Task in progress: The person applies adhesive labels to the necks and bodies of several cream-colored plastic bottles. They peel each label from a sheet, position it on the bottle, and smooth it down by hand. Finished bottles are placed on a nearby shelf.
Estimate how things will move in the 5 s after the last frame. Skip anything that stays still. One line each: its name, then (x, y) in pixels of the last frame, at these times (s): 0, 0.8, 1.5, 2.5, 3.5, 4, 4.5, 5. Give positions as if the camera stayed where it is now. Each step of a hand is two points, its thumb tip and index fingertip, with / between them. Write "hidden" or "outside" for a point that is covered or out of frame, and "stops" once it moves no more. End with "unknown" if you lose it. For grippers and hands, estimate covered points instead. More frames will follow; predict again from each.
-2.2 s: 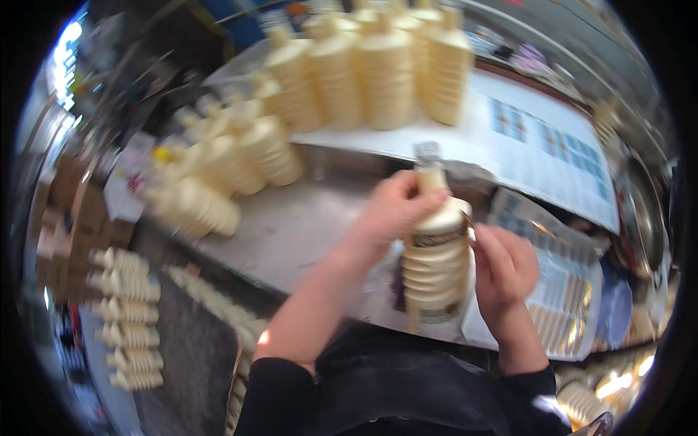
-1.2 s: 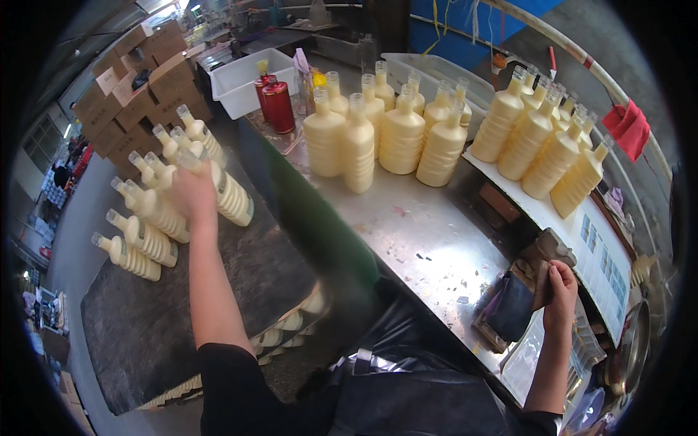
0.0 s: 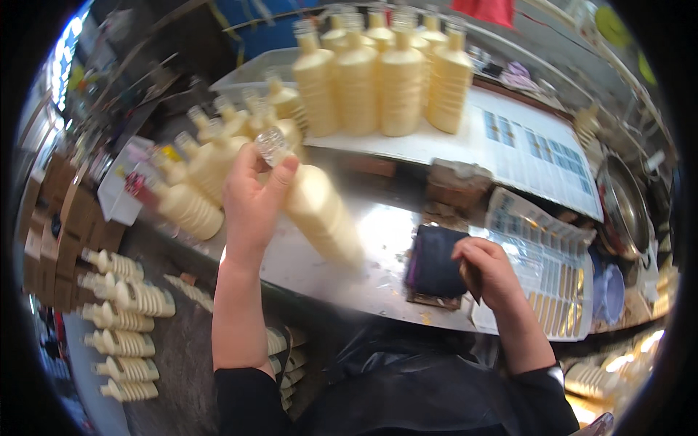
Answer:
cream ribbed bottle: (316, 207) (447, 225) stops
brown scraper card: (471, 278) (479, 279) hidden hidden hidden (521, 267) hidden hidden
long blue strip label: (516, 308) (516, 308) (516, 308) (502, 288) (492, 320) (481, 275) (459, 211) (456, 207)
left hand: (295, 158)/(284, 153) (443, 244)/(420, 216) (466, 275)/(480, 239) (489, 321)/(498, 317) (476, 310)/(493, 300) (455, 239)/(423, 198) (443, 198)/(435, 185) (445, 189)/(439, 185)
right hand: (460, 250)/(452, 246) (474, 233)/(470, 222) (514, 323)/(517, 315) (497, 317)/(498, 296) (496, 344)/(497, 338) (503, 225)/(498, 229) (496, 215)/(485, 202) (494, 216)/(485, 202)

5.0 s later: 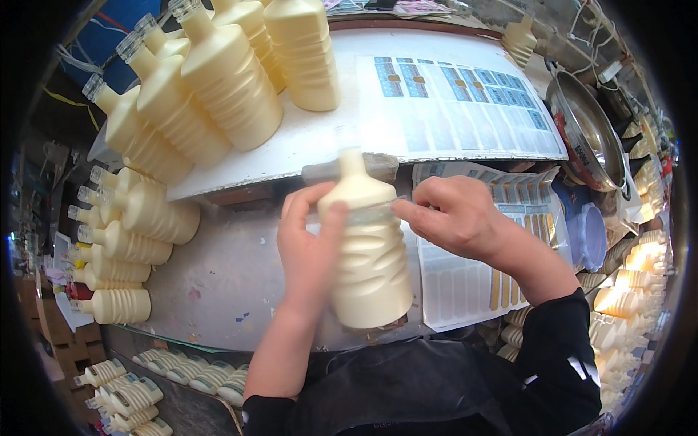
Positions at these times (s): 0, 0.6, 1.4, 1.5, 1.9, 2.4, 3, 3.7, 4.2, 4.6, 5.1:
brown scraper card: hidden hidden (408, 252) (412, 252) (415, 254) (418, 254) (421, 252) (419, 250) (436, 256) (423, 281) (413, 261)
long blue strip label: (365, 215) (364, 211) (356, 212) (356, 212) (357, 213) (362, 213) (370, 211) (368, 213) (376, 211) (348, 215) (346, 216)
left hand: (339, 203)/(333, 193) (335, 203)/(334, 193) (331, 200)/(335, 193) (328, 200)/(339, 192) (312, 205)/(337, 186) (325, 207)/(336, 189) (359, 216)/(331, 192) (361, 214)/(334, 193) (375, 236)/(329, 196) (342, 240)/(316, 194) (312, 217)/(312, 197)
right hand: (421, 217)/(401, 206) (416, 214)/(397, 202) (373, 205)/(384, 192) (373, 204)/(384, 192) (381, 206)/(388, 192) (382, 206)/(390, 192) (388, 204)/(391, 185) (387, 203)/(394, 190) (414, 208)/(392, 204) (401, 220)/(383, 189) (384, 204)/(383, 190)

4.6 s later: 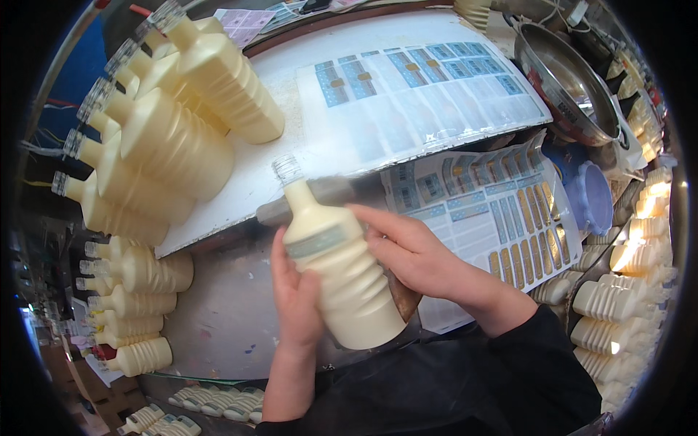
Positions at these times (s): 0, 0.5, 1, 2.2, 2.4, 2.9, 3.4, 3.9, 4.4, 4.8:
brown scraper card: (405, 296) (389, 279) (396, 271) (387, 273) (388, 272) (401, 266) (398, 267) (396, 269) (397, 267) (344, 194)
long blue strip label: (316, 242) (313, 244) (322, 239) (320, 241) (322, 240) stops
left hand: (315, 269)/(284, 225) (280, 253)/(279, 230) (286, 247)/(285, 225) (285, 244)/(288, 226) (286, 243)/(290, 225) (276, 245)/(297, 220) (289, 239)/(298, 223) (289, 239)/(299, 224) (289, 239)/(297, 223) (277, 242)/(301, 222)
right hand: (368, 238)/(345, 208) (345, 228)/(346, 210) (347, 217)/(348, 203) (336, 225)/(351, 211) (340, 223)/(350, 208) (354, 212)/(348, 208) (350, 216)/(351, 207) (346, 223)/(353, 208) (349, 216)/(352, 208) (341, 188)/(333, 150)

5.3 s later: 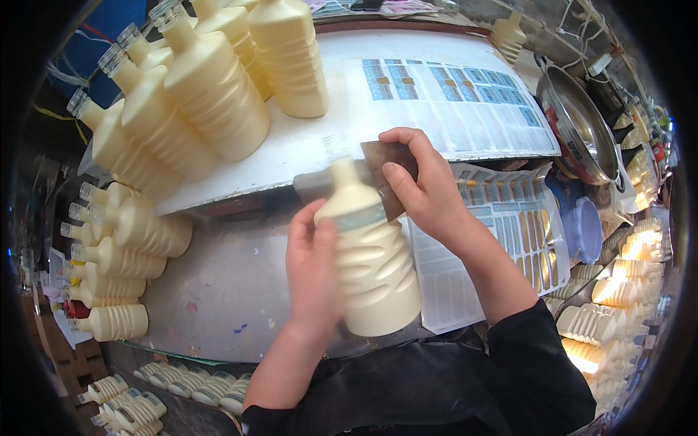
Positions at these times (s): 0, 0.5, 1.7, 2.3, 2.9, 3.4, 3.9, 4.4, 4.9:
brown scraper card: (387, 174) (380, 168) (344, 169) (371, 179) (403, 261) (404, 262) (405, 256) (412, 257) (412, 260)
long blue strip label: (359, 218) (352, 219) (351, 219) (356, 217) (342, 223) (343, 223) (347, 220) stops
left hand: (326, 218)/(326, 202) (325, 225)/(322, 200) (386, 252)/(337, 209) (374, 232)/(320, 199) (351, 218)/(317, 194) (348, 214)/(322, 193) (347, 211)/(323, 193) (351, 210)/(325, 191) (346, 211)/(328, 191)
right hand: (388, 167)/(385, 140) (383, 163)/(377, 136) (348, 165)/(343, 139) (375, 168)/(369, 138) (377, 201)/(372, 205) (364, 207)/(361, 212) (370, 198)/(360, 207) (371, 204)/(358, 206) (367, 214)/(360, 205)

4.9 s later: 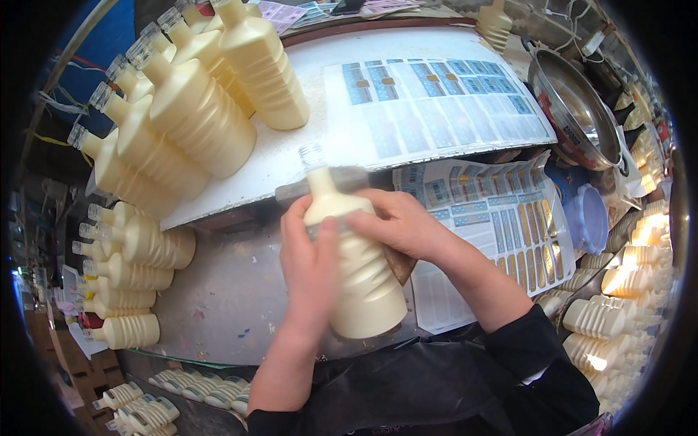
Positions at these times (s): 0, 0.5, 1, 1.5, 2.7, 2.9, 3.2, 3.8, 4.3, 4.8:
brown scraper card: (399, 263) (408, 254) (304, 180) (353, 178) (331, 174) (370, 174) (335, 174) (300, 174) (400, 150) (502, 147)
long blue strip label: (335, 226) (343, 222) (315, 229) (334, 224) (340, 221) (341, 221) (327, 225) (328, 222) (328, 220) (324, 224)
left hand: (328, 219)/(313, 200) (308, 221)/(312, 202) (366, 278)/(321, 233) (361, 276)/(298, 231) (365, 275)/(307, 219) (365, 276)/(301, 218) (361, 275)/(294, 226) (363, 270)/(307, 224) (347, 285)/(300, 237) (355, 298)/(297, 250)
right hand: (348, 220)/(346, 211) (369, 202)/(355, 210) (316, 192)/(318, 153) (359, 176)/(360, 140) (344, 175)/(343, 145) (375, 169)/(374, 139) (345, 171)/(344, 137) (312, 184)/(312, 162) (411, 156)/(406, 129) (513, 110)/(509, 108)

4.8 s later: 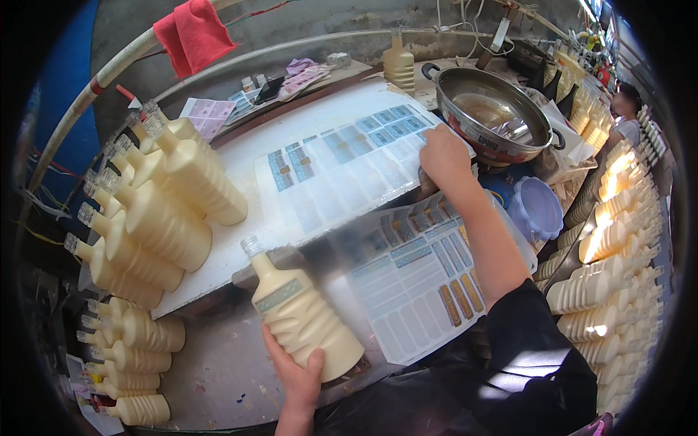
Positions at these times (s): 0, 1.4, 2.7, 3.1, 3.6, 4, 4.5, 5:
brown scraper card: (426, 181) hidden (372, 375) (384, 367) (376, 378) (377, 378) (379, 376) (375, 382)
long blue strip label: (279, 295) (279, 281) stops
small blue rectangular label: (426, 135) (320, 365) stops
left hand: (319, 350)/(264, 321) (308, 359)/(283, 338) (310, 348)/(284, 336) (302, 355)/(286, 336) (325, 357)/(283, 338) unknown
right hand: (426, 144)/(424, 143) (361, 362)/(344, 360) (333, 346)/(344, 301) (344, 335)/(339, 304) (333, 350)/(335, 309) (334, 351)/(335, 311) (340, 343)/(335, 309) (336, 352)/(330, 312)

